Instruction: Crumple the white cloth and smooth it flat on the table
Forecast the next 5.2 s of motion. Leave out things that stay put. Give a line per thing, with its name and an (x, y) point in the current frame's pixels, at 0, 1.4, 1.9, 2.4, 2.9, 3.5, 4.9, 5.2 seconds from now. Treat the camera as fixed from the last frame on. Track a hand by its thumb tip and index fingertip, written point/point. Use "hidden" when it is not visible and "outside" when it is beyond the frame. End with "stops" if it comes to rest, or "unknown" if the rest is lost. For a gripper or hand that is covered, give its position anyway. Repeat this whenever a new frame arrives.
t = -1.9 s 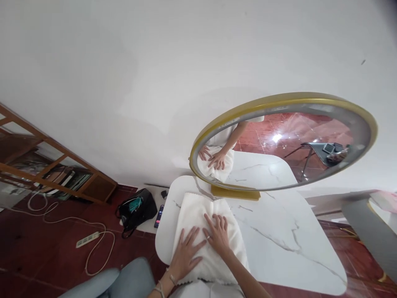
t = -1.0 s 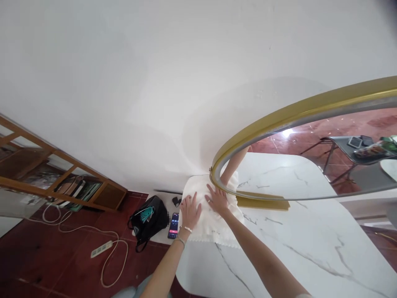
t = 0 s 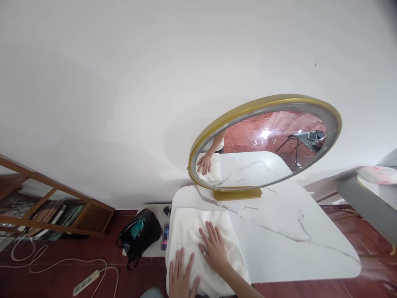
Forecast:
white cloth: (202, 248) (209, 243) (234, 245) (260, 242) (258, 240) (225, 208) (214, 171) (218, 157)
left hand: (192, 275)/(192, 255) (201, 250)/(200, 234) (225, 255)/(224, 238) (242, 233)/(239, 224) (232, 219)/(234, 213) (201, 200)/(198, 198) (204, 172)/(191, 163) (205, 154)/(189, 144)
right hand: (201, 244)/(198, 229) (209, 228)/(206, 219) (233, 228)/(229, 220) (263, 221)/(260, 214) (272, 221)/(267, 215) (248, 198)/(247, 195) (225, 181)/(224, 173) (224, 160)/(228, 156)

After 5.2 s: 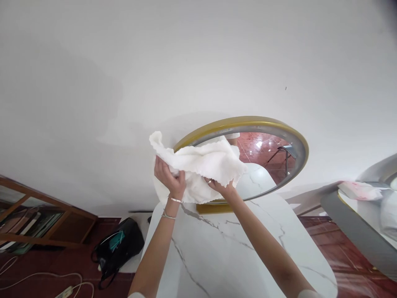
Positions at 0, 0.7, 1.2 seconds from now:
white cloth: (196, 171) (216, 159) (280, 140)
left hand: (181, 169)/(164, 158) (199, 156)/(201, 145) (281, 148)/(295, 133)
right hand: (204, 174)/(209, 169) (225, 161)/(233, 152) (285, 157)/(311, 143)

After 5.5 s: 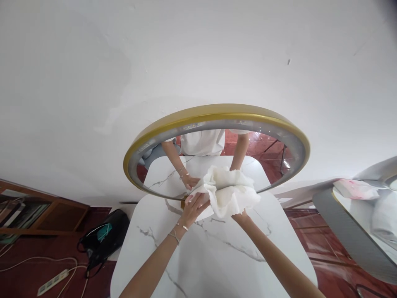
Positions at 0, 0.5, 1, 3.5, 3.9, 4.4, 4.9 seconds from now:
white cloth: (223, 199) (223, 184) (222, 170) (178, 187) (204, 203) (208, 216) (213, 228)
left hand: (198, 201)/(209, 200) (194, 194)/(204, 190) (191, 180)/(202, 172) (156, 189)/(149, 187) (189, 201)/(187, 200) (206, 227)/(218, 230) (202, 241)/(211, 254)

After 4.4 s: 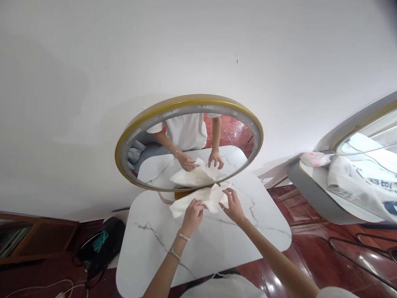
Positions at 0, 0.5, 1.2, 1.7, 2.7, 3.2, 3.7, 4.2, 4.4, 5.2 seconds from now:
white cloth: (200, 200) (204, 207) (216, 229) (211, 232) (252, 225) (276, 214) (308, 246) (250, 223) stops
left hand: (199, 210)/(210, 209) (195, 218)/(203, 226) (205, 221)/(205, 223) (201, 226)/(201, 230) (205, 215)/(202, 218) (221, 205)/(219, 209) (230, 225)/(216, 219) (227, 197)/(232, 196) (238, 226)/(241, 216) (237, 231)/(240, 216)
right hand: (221, 201)/(221, 191) (227, 211)/(217, 203) (253, 228)/(251, 227) (236, 231)/(234, 229) (292, 202)/(289, 200) (346, 207)/(340, 206) outside (264, 184)/(262, 180) (268, 201)/(266, 197) (290, 249)/(289, 244)

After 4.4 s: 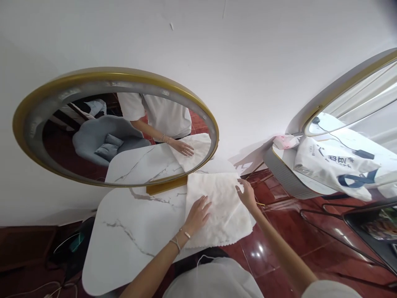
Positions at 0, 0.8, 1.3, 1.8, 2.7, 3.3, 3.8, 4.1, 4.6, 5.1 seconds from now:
white cloth: (218, 209) (219, 209) (216, 211) (220, 192) (221, 212) (221, 189) (226, 208) (227, 214) (224, 208) (216, 210)
left hand: (209, 213)/(212, 203) (209, 217)/(211, 203) (210, 198)/(208, 185) (212, 173)/(206, 165) (212, 198)/(211, 185) (216, 193)/(215, 182) (223, 223)/(222, 205) (226, 241)/(224, 217) (225, 228)/(220, 208) (209, 207)/(201, 193)
right hand: (237, 187)/(236, 183) (254, 229)/(255, 224) (221, 190)/(226, 178) (219, 167)/(217, 159) (223, 192)/(220, 182) (218, 169)/(214, 163) (232, 208)/(232, 196) (235, 218)/(235, 204) (227, 197)/(227, 185) (217, 200)/(218, 187)

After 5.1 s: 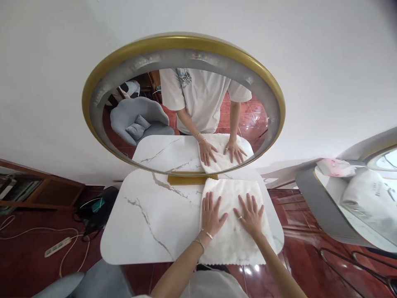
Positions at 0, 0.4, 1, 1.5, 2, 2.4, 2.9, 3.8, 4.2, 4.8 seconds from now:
white cloth: (234, 220) (195, 223) (195, 226) (188, 226) (161, 230) (149, 224) (148, 192) (147, 213) (145, 236) (145, 201)
left hand: (226, 214)/(221, 197) (188, 214)/(184, 200) (188, 234)/(185, 216) (180, 234)/(178, 217) (151, 236)/(150, 221) (141, 227)/(140, 213) (144, 192)/(141, 181) (141, 220)/(138, 206) (138, 244)/(136, 227) unknown
right hand: (236, 209)/(241, 196) (200, 210)/(204, 196) (202, 211)/(205, 198) (198, 210)/(200, 199) (167, 221)/(169, 206) (155, 216)/(156, 202) (151, 187)/(151, 178) (149, 207)/(148, 194) (146, 235)/(148, 216) (145, 197)/(149, 185)

